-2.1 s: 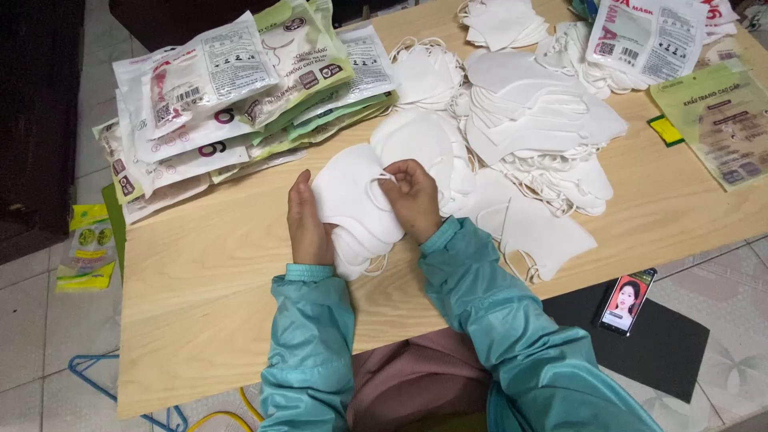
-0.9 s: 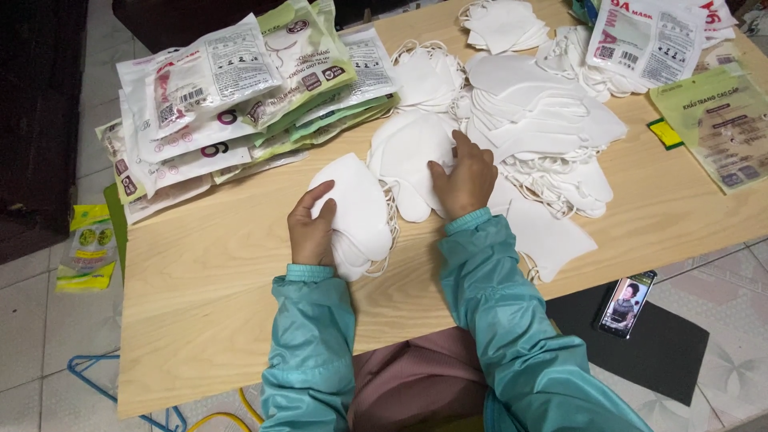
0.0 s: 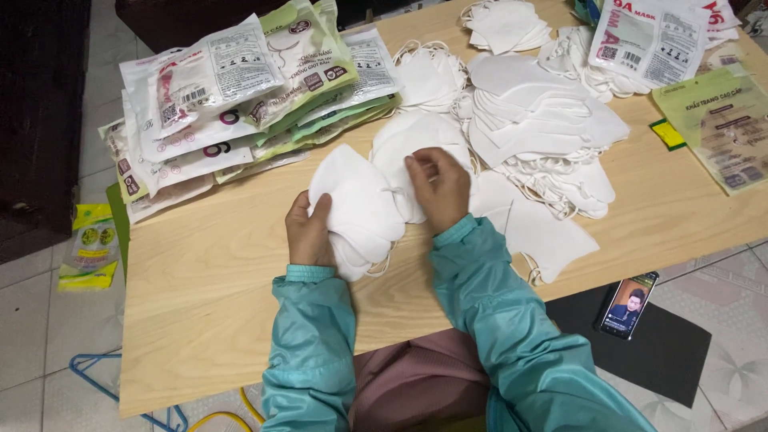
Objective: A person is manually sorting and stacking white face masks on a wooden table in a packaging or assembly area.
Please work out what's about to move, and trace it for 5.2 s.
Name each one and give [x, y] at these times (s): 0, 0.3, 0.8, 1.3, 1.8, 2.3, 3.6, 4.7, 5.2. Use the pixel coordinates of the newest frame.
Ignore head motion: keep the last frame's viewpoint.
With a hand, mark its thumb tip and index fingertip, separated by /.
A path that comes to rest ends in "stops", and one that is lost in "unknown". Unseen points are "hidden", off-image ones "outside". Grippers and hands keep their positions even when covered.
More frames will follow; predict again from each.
white face mask: [414, 154] [414, 154] [414, 154] [410, 161] [376, 189] [354, 210] hidden hidden hidden
white face mask: hidden hidden hidden hidden [418, 150] [418, 150] [356, 207] hidden hidden
white face mask: hidden hidden hidden hidden hidden hidden [422, 154] [356, 192] [352, 196]
left hand: [327, 195]/[326, 189] [325, 202]/[316, 187] [326, 205]/[324, 187] [326, 207]/[326, 190] [331, 186]/[336, 186] [331, 200]/[320, 188] [331, 201]/[316, 184] [333, 189]/[332, 187] [326, 200]/[309, 178]
right hand: [407, 158]/[415, 156] [424, 173]/[443, 147] [437, 153]/[439, 148] [431, 154]/[434, 145] [402, 162]/[408, 151] [430, 158]/[447, 137] [421, 171]/[426, 149] [350, 210]/[348, 207] [422, 185]/[422, 165]

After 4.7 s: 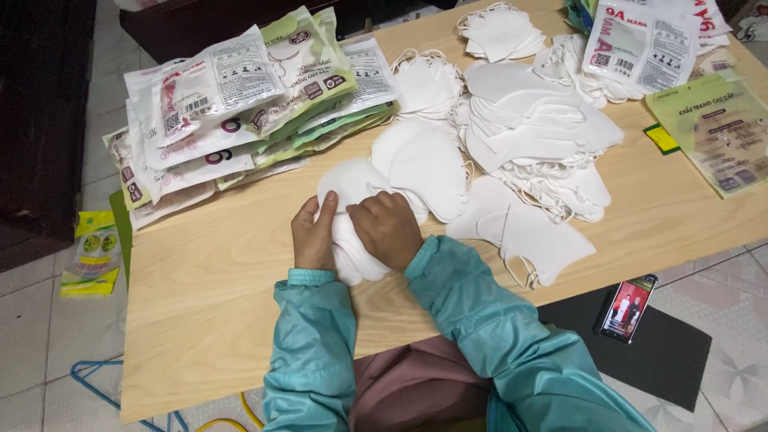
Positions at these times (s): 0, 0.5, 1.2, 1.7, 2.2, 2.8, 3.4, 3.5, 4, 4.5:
white face mask: [425, 164] [425, 164] [422, 154] [353, 196] [352, 201] [353, 202] hidden hidden hidden hidden
white face mask: hidden hidden hidden [423, 163] [423, 163] [400, 157] [356, 197] stops
left hand: [333, 193]/[332, 191] [326, 205]/[310, 182] [328, 206]/[327, 193] [331, 198]/[330, 194] [325, 205]/[308, 183] [329, 197]/[328, 191] [322, 200]/[324, 198] [322, 201]/[323, 199] stops
right hand: [349, 214]/[348, 210] [421, 189]/[420, 169] [420, 175]/[419, 171] [352, 215]/[347, 210] [423, 192]/[421, 175] [402, 183]/[397, 172] [406, 202]/[406, 177] [411, 207]/[409, 177] [413, 206]/[411, 186] [411, 180]/[410, 164]

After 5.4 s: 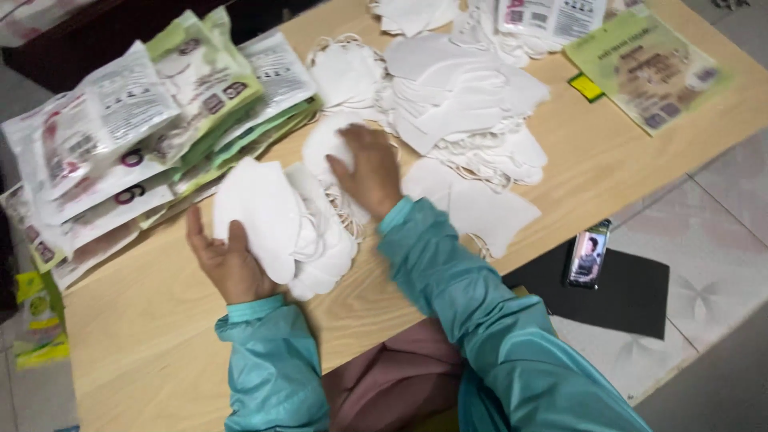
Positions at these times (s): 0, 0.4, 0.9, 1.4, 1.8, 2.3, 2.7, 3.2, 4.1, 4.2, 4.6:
white face mask: [257, 218] [288, 214] hidden hidden hidden hidden hidden hidden hidden hidden hidden
white face mask: [332, 154] [334, 156] [303, 171] [287, 213] [293, 212] hidden hidden hidden hidden hidden hidden
white face mask: hidden hidden hidden [332, 159] [335, 161] [293, 186] [286, 218] [291, 215] hidden hidden hidden
white face mask: hidden hidden hidden hidden hidden [324, 152] [324, 152] [323, 145] [287, 215] stops
white face mask: hidden hidden hidden hidden hidden hidden hidden hidden [335, 162] [335, 162] [333, 146]
left hand: [234, 222]/[187, 210] [257, 222]/[245, 205] [244, 208]/[255, 198] [259, 219]/[255, 208] [263, 223]/[251, 204] [254, 204]/[259, 200] [255, 212]/[258, 211] [267, 219]/[231, 203] [264, 216]/[265, 213] [266, 217]/[267, 214] [271, 219]/[252, 206]
right hand: [331, 158]/[337, 131] [348, 161]/[351, 140] [319, 168]/[314, 159] [342, 148]/[348, 130] [357, 160]/[359, 147] [319, 167]/[319, 160] [353, 145]/[363, 126] [360, 131]/[360, 123] [355, 154]/[368, 131] [357, 159]/[367, 133] [359, 141]/[359, 130]

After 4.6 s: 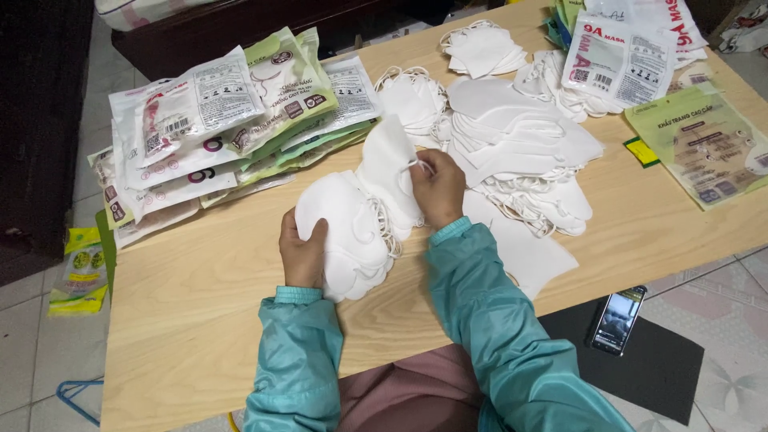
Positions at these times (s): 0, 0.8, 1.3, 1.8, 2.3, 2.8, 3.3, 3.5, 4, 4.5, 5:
white face mask: [391, 166] [340, 219] [341, 220] [341, 220] hidden hidden hidden hidden hidden hidden hidden
white face mask: hidden [388, 176] [388, 176] [390, 176] [358, 177] [340, 215] [342, 216] [342, 216] hidden hidden hidden
white face mask: hidden hidden hidden hidden hidden [386, 178] [390, 179] [390, 170] [350, 188] [344, 215] [344, 214]
white face mask: hidden hidden hidden hidden hidden hidden hidden hidden [400, 170] [400, 170] [440, 179]
left hand: [322, 221]/[307, 206] [313, 216]/[317, 212] [315, 217]/[319, 214] [316, 218]/[318, 214] [303, 199]/[322, 206] [313, 212]/[319, 213] [316, 213]/[320, 212] [316, 213]/[319, 213] [298, 198]/[321, 204] [319, 214]/[323, 212] [324, 215]/[323, 215]
right hand: [416, 165]/[418, 155] [382, 185]/[387, 170] [410, 181]/[418, 164] [418, 169]/[419, 162] [394, 171]/[396, 165] [394, 171]/[398, 166] [414, 183]/[418, 173] [417, 166]/[419, 163] [379, 180]/[385, 175] [410, 179]/[426, 158] [413, 168]/[414, 161]

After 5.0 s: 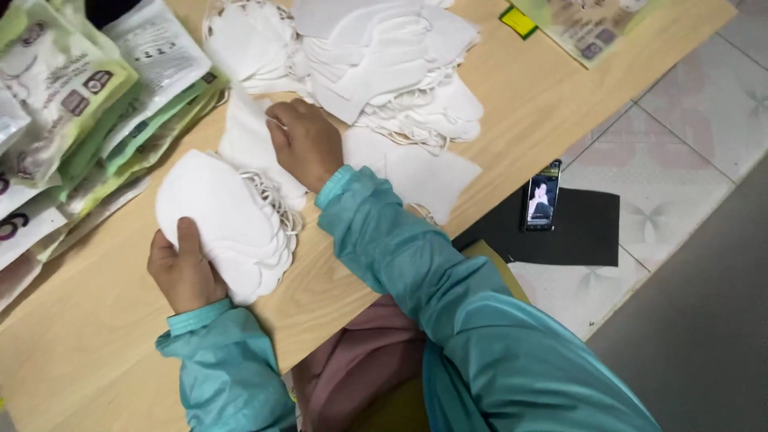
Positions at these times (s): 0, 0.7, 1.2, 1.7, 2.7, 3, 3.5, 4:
stack of white face masks: [228, 230] [230, 240] [224, 229] [226, 230] [242, 242] stops
white face mask: [254, 144] [202, 192] [213, 201] [212, 202] hidden hidden hidden hidden
white face mask: hidden [264, 136] [264, 136] [251, 136] [200, 185] [204, 191] [209, 217] hidden
white face mask: hidden hidden hidden hidden [256, 130] [256, 130] [228, 148] [207, 193]
left hand: [183, 218]/[183, 219] [162, 215]/[187, 207] [181, 219]/[182, 208] [185, 221]/[182, 221] [174, 226]/[181, 215] [165, 227]/[178, 222] [163, 228]/[182, 236] [154, 231]/[163, 237]
right hand: [269, 125]/[268, 116] [216, 173]/[220, 167] [274, 149]/[283, 113] [268, 119]/[267, 112] [245, 157]/[249, 153] [244, 162]/[248, 157] [267, 120]/[267, 113] [238, 161]/[239, 155]

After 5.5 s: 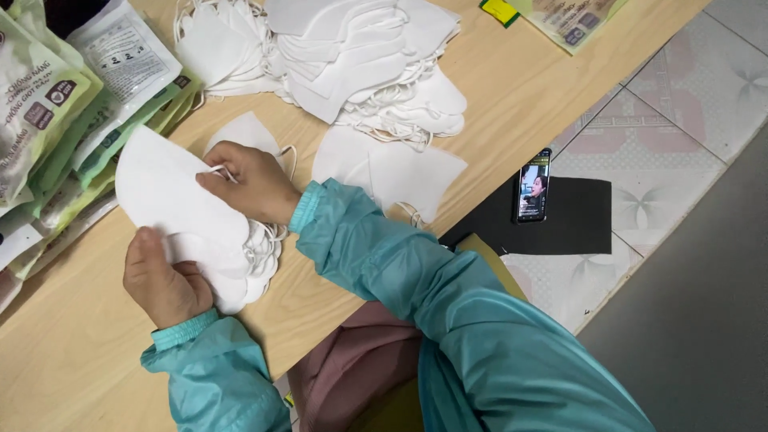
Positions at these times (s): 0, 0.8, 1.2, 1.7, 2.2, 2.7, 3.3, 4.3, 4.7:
stack of white face masks: [222, 252] [217, 239] [216, 241] [216, 254] [193, 249] [229, 165] [222, 166] stops
small bunch of white face masks: hidden hidden hidden [193, 223] [90, 274] [139, 243] [213, 235] stops
white face mask: [178, 192] [179, 221] [180, 208] hidden hidden hidden hidden hidden hidden
white face mask: [246, 138] [241, 156] [218, 128] [180, 208] hidden hidden hidden hidden hidden
white face mask: hidden hidden hidden hidden hidden hidden [240, 126] [204, 123] [189, 227]
left hand: [146, 229]/[152, 219] [155, 243]/[127, 229] [162, 242]/[137, 228] [160, 230]/[147, 220] [90, 281]/[71, 272] [111, 258]/[92, 248] [174, 242]/[159, 226] [159, 240]/[159, 229] [167, 237]/[166, 231]
right hand: [200, 177]/[207, 169] [258, 160]/[264, 147] [249, 102]/[252, 92] [189, 185]/[186, 162] [198, 304]/[164, 253] [254, 205]/[227, 166] [257, 158]/[255, 145] [221, 173]/[209, 160] [195, 258]/[191, 246]

